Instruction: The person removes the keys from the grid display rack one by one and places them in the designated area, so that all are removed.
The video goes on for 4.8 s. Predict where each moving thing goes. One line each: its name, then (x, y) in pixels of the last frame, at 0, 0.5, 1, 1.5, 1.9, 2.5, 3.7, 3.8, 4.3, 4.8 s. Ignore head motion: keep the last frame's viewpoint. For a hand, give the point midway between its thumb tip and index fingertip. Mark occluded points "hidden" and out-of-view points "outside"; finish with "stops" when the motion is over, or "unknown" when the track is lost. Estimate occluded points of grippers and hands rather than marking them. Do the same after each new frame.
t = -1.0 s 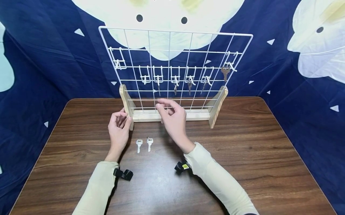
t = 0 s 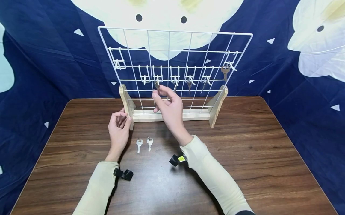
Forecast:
silver key with small ring: (157, 86) (156, 88) (157, 88) (157, 89) (156, 90) (156, 91) (160, 105) (161, 107) (164, 116) (164, 124)
right hand: (150, 90) (150, 90) (151, 87) (151, 86) (150, 87) (151, 88) (155, 102) (156, 103) (158, 112) (159, 120)

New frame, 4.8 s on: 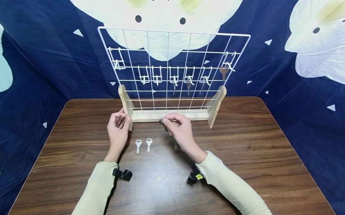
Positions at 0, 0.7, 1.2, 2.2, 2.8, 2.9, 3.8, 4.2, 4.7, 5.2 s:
silver key with small ring: (163, 124) (162, 130) (159, 136) (158, 141) stops
right hand: (158, 120) (157, 126) (155, 131) (154, 137) (156, 138) (156, 138) (153, 143) (153, 142) (153, 141) (156, 130)

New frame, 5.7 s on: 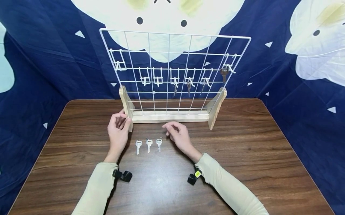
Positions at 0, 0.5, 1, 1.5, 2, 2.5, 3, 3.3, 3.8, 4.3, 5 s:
silver key with small ring: (175, 90) (175, 90) (175, 90) (175, 90) (175, 90) (175, 89) (175, 90) (176, 91) (176, 93) (176, 103) (179, 114)
right hand: (160, 127) (162, 123) (169, 113) (172, 105) (170, 93) (168, 90) (169, 91) (170, 91) (171, 93) (172, 99) (173, 108)

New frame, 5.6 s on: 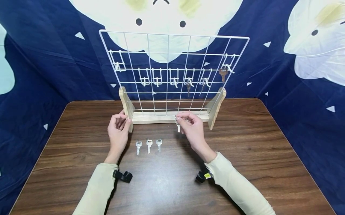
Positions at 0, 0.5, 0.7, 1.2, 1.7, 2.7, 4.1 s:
silver key with small ring: (177, 124) (175, 131) (174, 134) (171, 140) (169, 142) stops
right hand: (172, 118) (170, 126) (169, 129) (167, 135) (165, 138) (166, 138) (167, 135)

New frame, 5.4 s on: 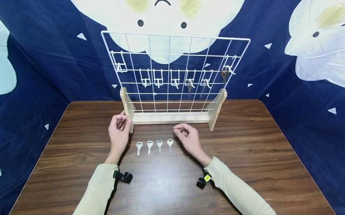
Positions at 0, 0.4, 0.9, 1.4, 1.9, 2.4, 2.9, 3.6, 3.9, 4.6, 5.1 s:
right hand: (169, 130) (171, 126) (177, 119) (182, 114) (186, 100) (185, 89) (183, 87) (185, 89) (185, 92) (186, 90) (188, 92)

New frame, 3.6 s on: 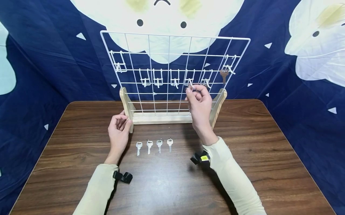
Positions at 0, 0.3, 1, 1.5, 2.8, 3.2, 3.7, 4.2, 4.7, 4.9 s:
silver key with small ring: (190, 89) (189, 90) (188, 92) (189, 94) (189, 112) (189, 117) (186, 128) (184, 132) (182, 135) (181, 137)
right hand: (184, 89) (184, 92) (186, 90) (188, 91) (187, 107) (187, 113) (183, 123) (181, 127) (179, 131) (177, 133)

